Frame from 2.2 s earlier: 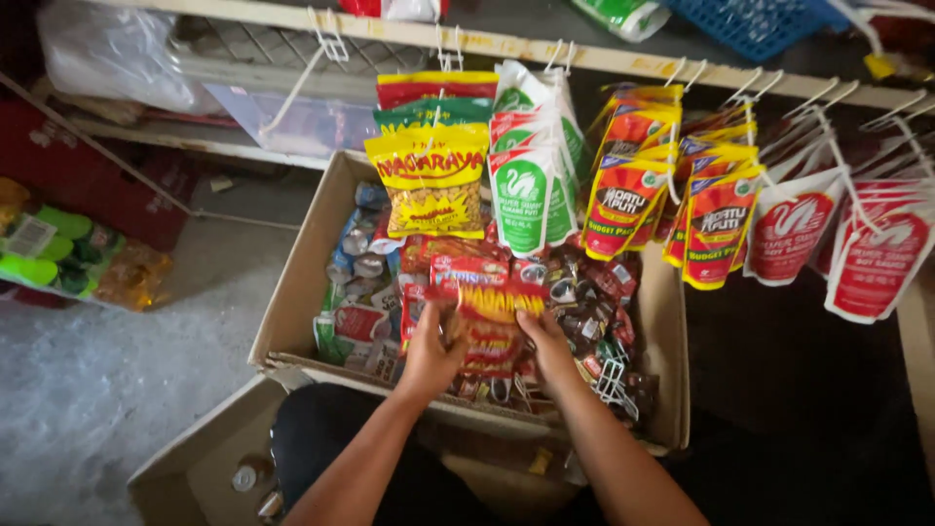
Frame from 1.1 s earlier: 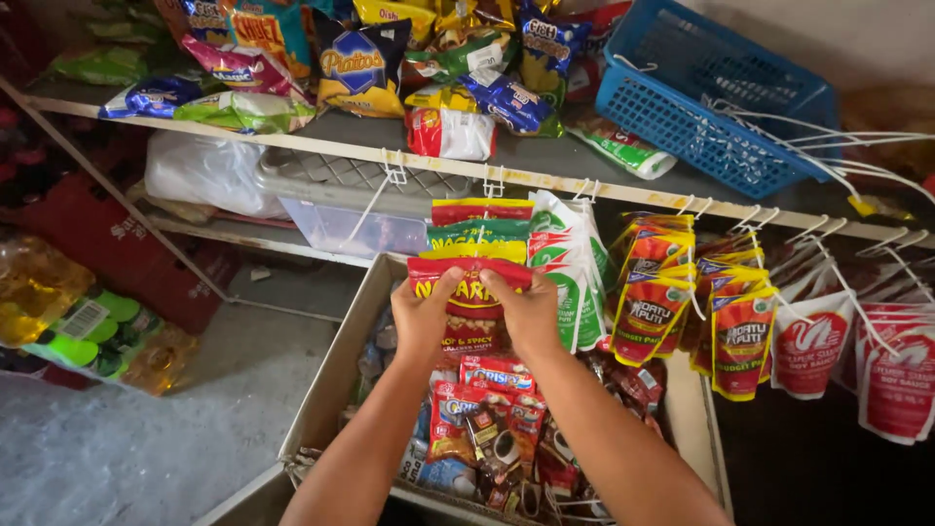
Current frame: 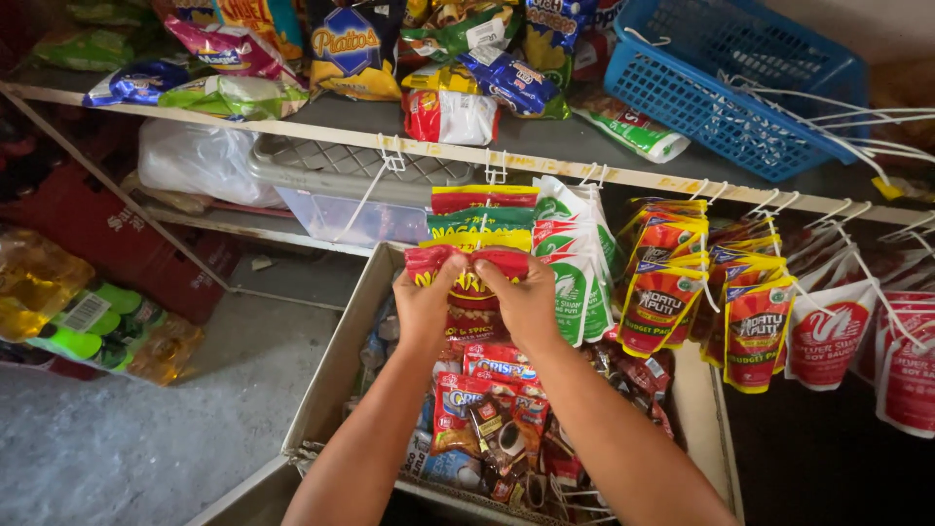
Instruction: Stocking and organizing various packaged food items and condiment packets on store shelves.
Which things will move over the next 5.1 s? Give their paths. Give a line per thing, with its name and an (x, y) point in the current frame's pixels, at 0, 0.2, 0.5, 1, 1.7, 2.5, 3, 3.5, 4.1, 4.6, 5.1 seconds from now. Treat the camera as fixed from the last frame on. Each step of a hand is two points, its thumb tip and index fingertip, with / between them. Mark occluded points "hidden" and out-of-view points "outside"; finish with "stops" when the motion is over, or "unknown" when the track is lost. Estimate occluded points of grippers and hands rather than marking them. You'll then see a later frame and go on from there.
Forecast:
red Nagaraya cracker nuts bag: (467, 292) (468, 291) (473, 289) (480, 290) (491, 268) (473, 313) stops
brown Great Taste coffee sachet: (500, 430) (500, 430) (500, 430) (500, 430) (520, 422) (543, 413) (541, 383) (539, 237) (475, 44) outside outside
left hand: (459, 259)/(456, 255) (464, 259)/(457, 253) (466, 255)/(459, 249) (471, 252)/(467, 246) (478, 265)/(423, 237) (539, 419)/(544, 384) (536, 382)/(510, 336) (526, 252)/(503, 207) outside outside outside
right hand: (481, 266)/(481, 255) (480, 263)/(480, 253) (486, 262)/(486, 252) (492, 261)/(503, 245) (505, 344)/(506, 297) (535, 447)/(538, 416) (549, 392)/(541, 379) (563, 243)/(553, 205) (512, 41)/outside outside outside

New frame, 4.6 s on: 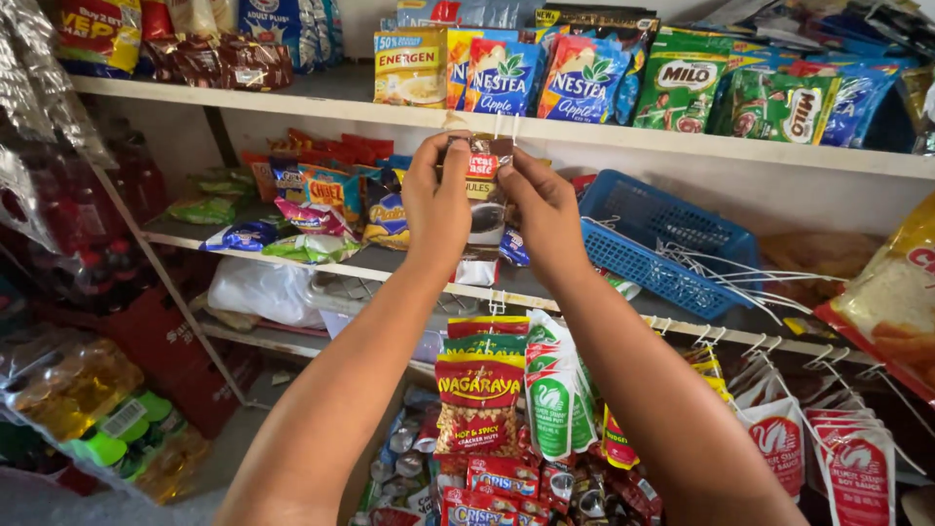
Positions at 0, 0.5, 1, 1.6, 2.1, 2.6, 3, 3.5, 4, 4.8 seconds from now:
brown Great Taste coffee sachet: hidden hidden hidden outside outside outside (536, 422) (478, 212) (466, 195) (467, 202)
left hand: (460, 144)/(467, 143) (477, 158)/(457, 164) (490, 228)/(477, 233) (552, 514)/(553, 496) outside/(537, 511) outside/(541, 520) (529, 412)/(507, 389) (460, 208)/(447, 167) (441, 194)/(439, 153) (441, 193)/(447, 155)
right hand: (507, 172)/(498, 150) (517, 196)/(527, 181) (533, 250)/(538, 243) (563, 504)/(561, 493) outside (569, 525)/outside (554, 419)/(551, 409) (492, 215)/(507, 167) (477, 201)/(494, 154) (475, 211)/(485, 161)

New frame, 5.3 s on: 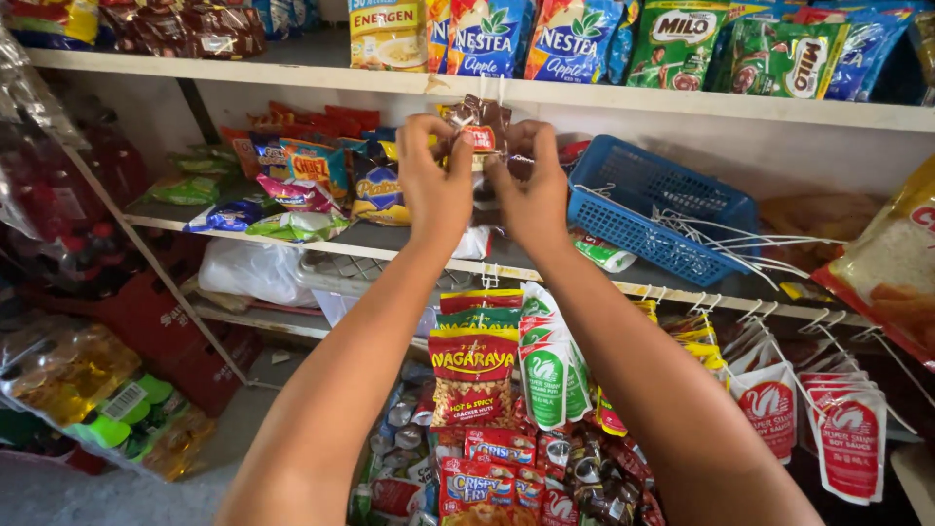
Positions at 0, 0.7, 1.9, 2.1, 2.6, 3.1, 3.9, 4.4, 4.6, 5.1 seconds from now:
brown Great Taste coffee sachet: hidden hidden (604, 494) (602, 490) (595, 477) (569, 405) (490, 181) (494, 177) (496, 171) (506, 173)
left hand: (465, 140)/(447, 127) (519, 251)/(523, 227) (603, 503)/(599, 464) (611, 502)/(588, 467) (577, 490)/(583, 488) (564, 416)/(553, 410) (478, 146)/(451, 110) (479, 134)/(463, 110) (484, 138)/(459, 142) (503, 199)/(495, 161)
right hand: (491, 160)/(511, 135) (540, 258)/(540, 232) (591, 514)/(599, 484) (611, 519)/(612, 479) (624, 476)/(613, 466) (588, 407)/(582, 392) (509, 154)/(495, 153) (509, 149)/(501, 134) (512, 174)/(533, 156) (541, 223)/(551, 185)

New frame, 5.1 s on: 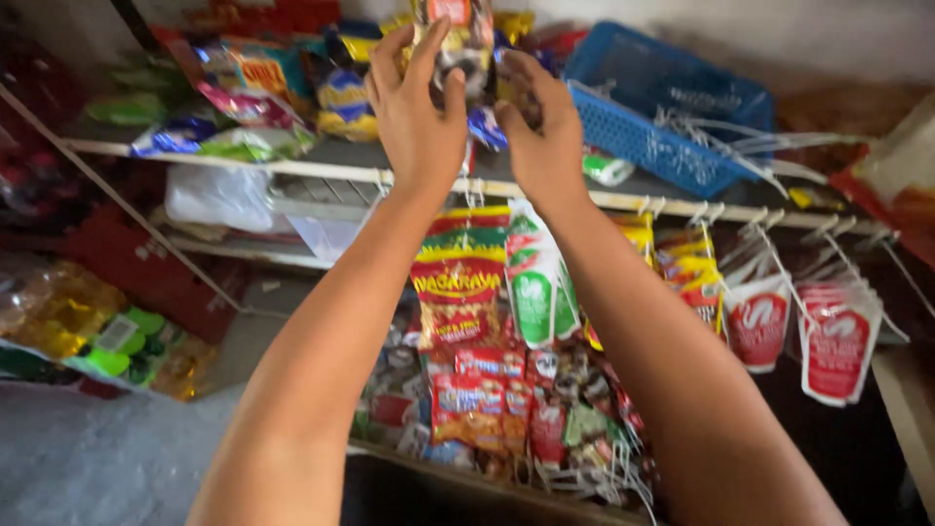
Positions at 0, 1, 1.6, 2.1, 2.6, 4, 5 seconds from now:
brown Great Taste coffee sachet: hidden (594, 385) (580, 384) (578, 385) (585, 348) (436, 52) hidden
left hand: (456, 77)/(440, 23) (581, 401)/(583, 364) (559, 382)/(561, 369) (581, 409)/(586, 378) (585, 349)/(562, 311) (404, 44)/outside (558, 286)/(578, 257)
right hand: (504, 107)/(513, 54) (600, 401)/(599, 381) (579, 397)/(585, 371) (578, 375)/(572, 368) (593, 343)/(579, 330) (448, 14)/(435, 10) (564, 268)/(562, 263)

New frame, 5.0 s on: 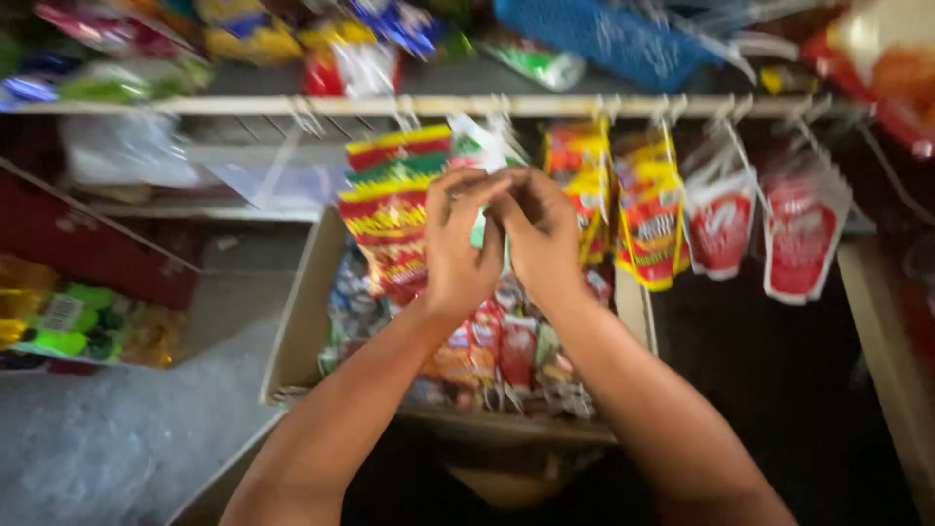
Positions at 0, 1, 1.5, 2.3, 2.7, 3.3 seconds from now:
brown Great Taste coffee sachet: hidden hidden hidden (534, 327) (532, 306) (298, 22)
left hand: (489, 218)/(504, 181) (537, 303)/(559, 276) (558, 295)/(543, 269) (539, 364)/(566, 343) (547, 377)/(539, 337) (275, 50)/outside
right hand: (496, 194)/(493, 189) (545, 331)/(552, 306) (545, 339)/(544, 317) (553, 323)/(545, 329) (544, 297)/(542, 276) outside

